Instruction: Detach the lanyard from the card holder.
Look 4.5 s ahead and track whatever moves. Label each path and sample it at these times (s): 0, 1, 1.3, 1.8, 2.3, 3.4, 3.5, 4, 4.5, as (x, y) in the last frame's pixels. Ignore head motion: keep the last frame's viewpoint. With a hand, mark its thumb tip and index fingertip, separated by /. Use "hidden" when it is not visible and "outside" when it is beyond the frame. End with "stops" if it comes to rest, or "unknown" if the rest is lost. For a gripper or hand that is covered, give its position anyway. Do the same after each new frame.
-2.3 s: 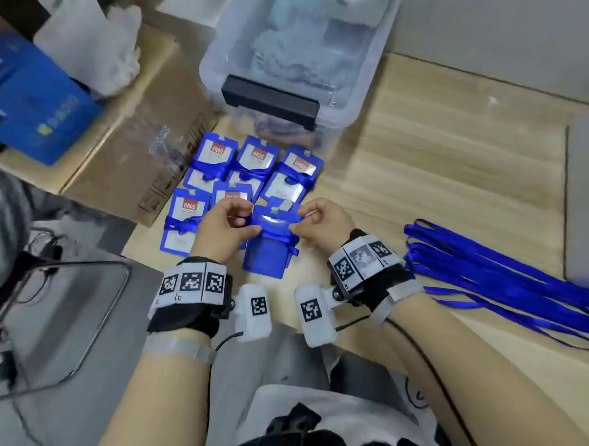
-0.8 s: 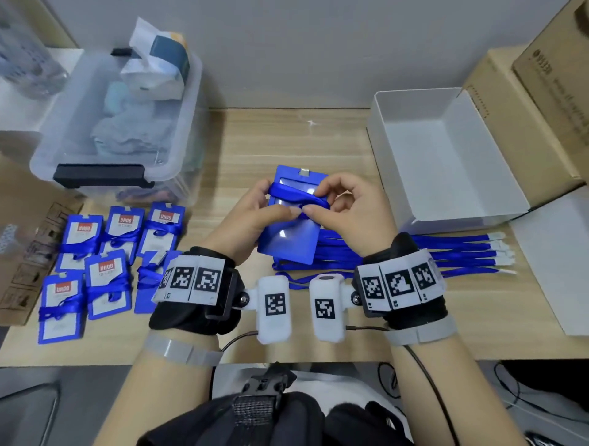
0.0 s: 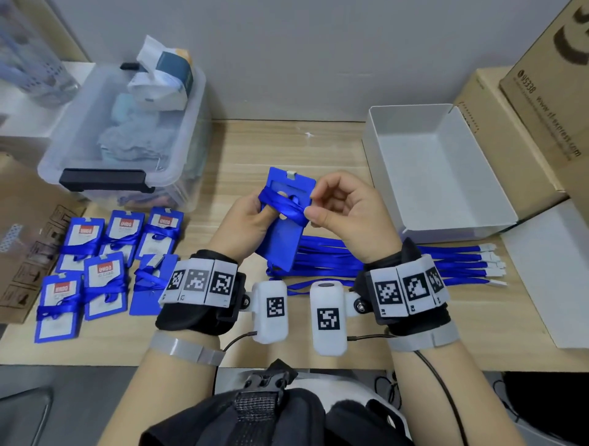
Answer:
blue card holder: (284, 219) (275, 212) (275, 217) (255, 228) (258, 236) (280, 242) (285, 252) (292, 243) (299, 238)
blue lanyard with white clip: (284, 205) (274, 201) (272, 206) (308, 190) (303, 228) (330, 224) (329, 211) (329, 254) (334, 254)
left hand: (285, 195)/(293, 205) (299, 203)/(286, 201) (294, 207)/(280, 208) (266, 229)/(237, 229) (263, 229)/(287, 191) (301, 216)/(294, 213) (304, 222)/(306, 219) (292, 194)/(309, 197) (300, 191)/(317, 195)
right hand: (306, 212)/(315, 198) (296, 211)/(297, 207) (292, 222)/(294, 217) (372, 166)/(377, 174) (329, 190)/(336, 187) (311, 195)/(318, 186) (307, 195)/(314, 185) (297, 194)/(296, 181) (302, 191)/(304, 182)

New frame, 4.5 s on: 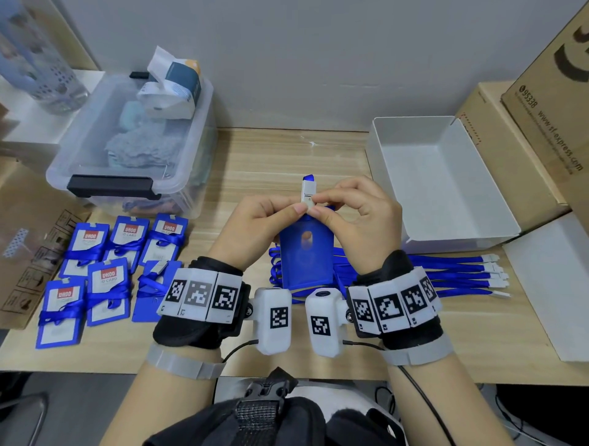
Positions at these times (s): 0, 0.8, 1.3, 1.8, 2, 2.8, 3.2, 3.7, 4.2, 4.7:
blue card holder: (306, 248) (309, 255) (299, 261) (299, 253) (295, 248) (295, 244) (297, 248) (300, 240) (331, 225) (396, 199)
blue lanyard with white clip: (341, 265) (345, 268) (336, 269) (333, 260) (333, 257) (335, 252) (336, 256) (344, 215) (363, 180) (382, 161)
left hand: (308, 202)/(325, 206) (304, 198)/(325, 214) (305, 203)/(319, 219) (317, 214)/(324, 204) (313, 210)/(321, 196) (319, 225)/(314, 179) (315, 222)/(319, 188) (318, 227)/(314, 210) (352, 207)/(363, 175) (423, 187)/(442, 132)
right hand: (310, 201)/(312, 193) (313, 214)/(319, 209) (297, 226)/(327, 212) (309, 199)/(322, 197) (308, 198)/(321, 194) (324, 185)/(335, 186) (322, 190)/(331, 189) (338, 156)/(345, 151) (427, 117)/(424, 128) (428, 144)/(408, 160)

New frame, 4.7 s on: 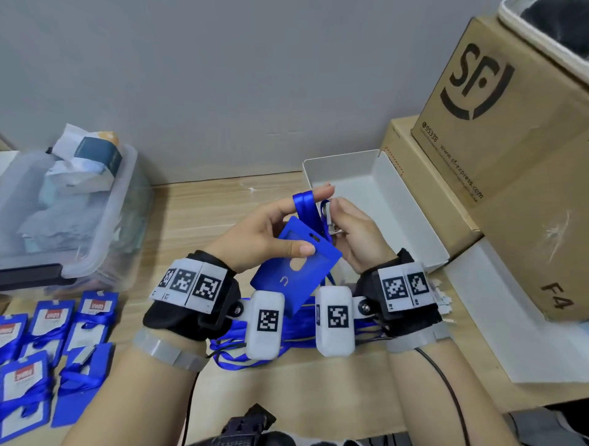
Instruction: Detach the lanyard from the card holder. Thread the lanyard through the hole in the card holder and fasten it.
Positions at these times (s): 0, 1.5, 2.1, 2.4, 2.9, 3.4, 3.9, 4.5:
blue card holder: (296, 265) (303, 301) (291, 309) (281, 306) (245, 307) (217, 312) (220, 314) (212, 318)
blue lanyard with white clip: (307, 208) (362, 221) stops
blue lanyard with white clip: hidden (358, 338) (365, 342) (350, 337) (298, 333) (271, 338) (278, 337) (269, 338)
left hand: (318, 251)/(331, 192) (304, 278)/(309, 284) (293, 283)/(295, 298) (282, 280)/(286, 281) (253, 282)/(261, 282) (241, 287)/(240, 279) (244, 290)/(240, 283) (237, 288)/(234, 288)
right hand: (329, 198)/(315, 215) (426, 316)/(438, 312) (432, 323)/(440, 320) (368, 284)/(382, 271) (278, 276)/(277, 267) (250, 291)/(250, 262) (258, 287)/(245, 265) (251, 292)/(251, 274)

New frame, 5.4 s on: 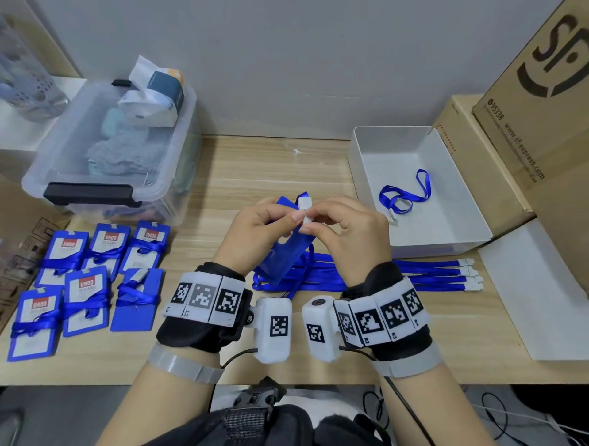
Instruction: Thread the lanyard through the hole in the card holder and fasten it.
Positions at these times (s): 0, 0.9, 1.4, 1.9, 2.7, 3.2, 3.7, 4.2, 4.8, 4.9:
blue card holder: (284, 248) (280, 252) (280, 250) (282, 251) (284, 256) (290, 247) (290, 247) (296, 240) (286, 239) (284, 240)
blue lanyard with white clip: (303, 267) (301, 270) (299, 269) (297, 270) (303, 262) (322, 243) (306, 264) (313, 269) stops
left hand: (303, 211)/(310, 232) (296, 205)/(293, 237) (296, 203)/(292, 236) (301, 206)/(291, 239) (307, 217)/(310, 236) (308, 221)/(314, 224) (311, 227)/(311, 224) (296, 224)/(294, 212) (296, 213)/(309, 200) (294, 214)/(310, 201)
right hand: (303, 222)/(306, 218) (298, 230)/(301, 222) (298, 231)/(302, 223) (300, 237)/(308, 225) (302, 219)/(299, 212) (326, 200)/(338, 205) (315, 218)/(319, 201) (331, 207)/(321, 211) (311, 224)/(309, 236) (310, 225)/(308, 236)

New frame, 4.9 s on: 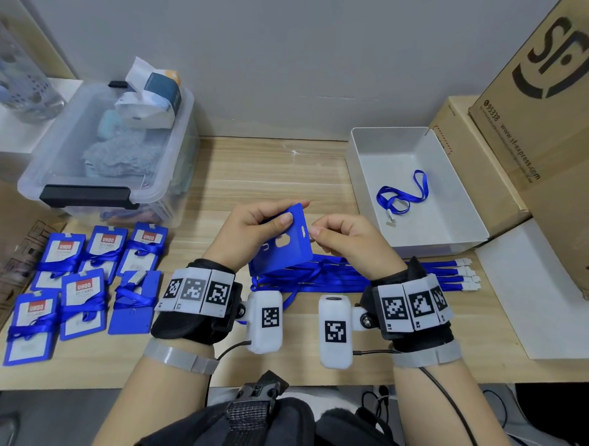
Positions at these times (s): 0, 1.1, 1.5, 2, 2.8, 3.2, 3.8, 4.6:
blue card holder: (283, 242) (281, 250) (284, 248) (284, 253) (284, 248) (285, 244) (257, 200) (197, 253)
blue lanyard with white clip: (311, 273) (312, 275) (313, 275) (313, 278) (316, 274) (318, 271) (327, 210) (242, 180)
left hand: (293, 215)/(308, 203) (294, 222)/(310, 201) (297, 221)/(313, 204) (301, 228)/(315, 214) (294, 223)/(308, 209) (297, 223)/(292, 230) (238, 177)/(246, 186) (216, 254)/(206, 253)
right hand: (309, 227)/(307, 237) (296, 239)/(307, 244) (292, 240)/(306, 240) (304, 249)/(301, 245) (312, 250)/(317, 230) (310, 227)/(319, 211) (325, 173)/(321, 171) (234, 156)/(232, 136)

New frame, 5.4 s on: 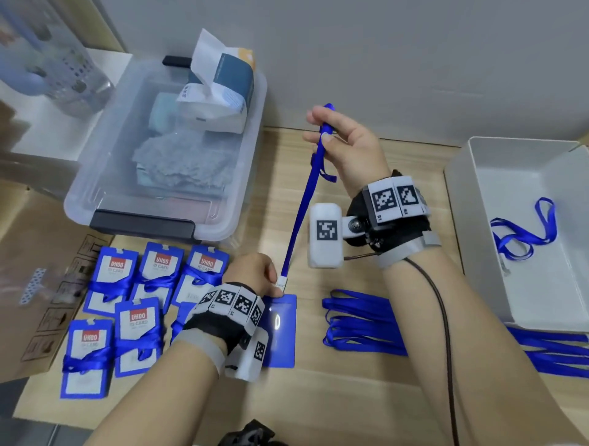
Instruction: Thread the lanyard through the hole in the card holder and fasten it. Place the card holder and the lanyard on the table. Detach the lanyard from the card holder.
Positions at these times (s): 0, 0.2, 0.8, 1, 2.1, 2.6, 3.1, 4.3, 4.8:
blue lanyard with white clip: (311, 184) (306, 174) (302, 182) (304, 188) (286, 220) stops
blue card holder wrapped in lanyard: (181, 323) (181, 323) (181, 323) (181, 323) (181, 323) (202, 334) (217, 323) (430, 343) (436, 321)
left hand: (280, 296)/(273, 282) (277, 304)/(269, 289) (287, 294)/(272, 280) (287, 295)/(272, 280) (268, 325)/(259, 318) (191, 331)/(177, 305) (208, 312)/(198, 299) (416, 319)/(485, 336) (426, 304)/(458, 315)
right hand: (326, 142)/(314, 114) (314, 130)/(307, 99) (296, 140)/(300, 107) (281, 159)/(283, 137) (267, 280)/(266, 252) (214, 318)/(219, 303) (237, 296)/(239, 299) (486, 354)/(496, 301) (450, 342)/(459, 320)

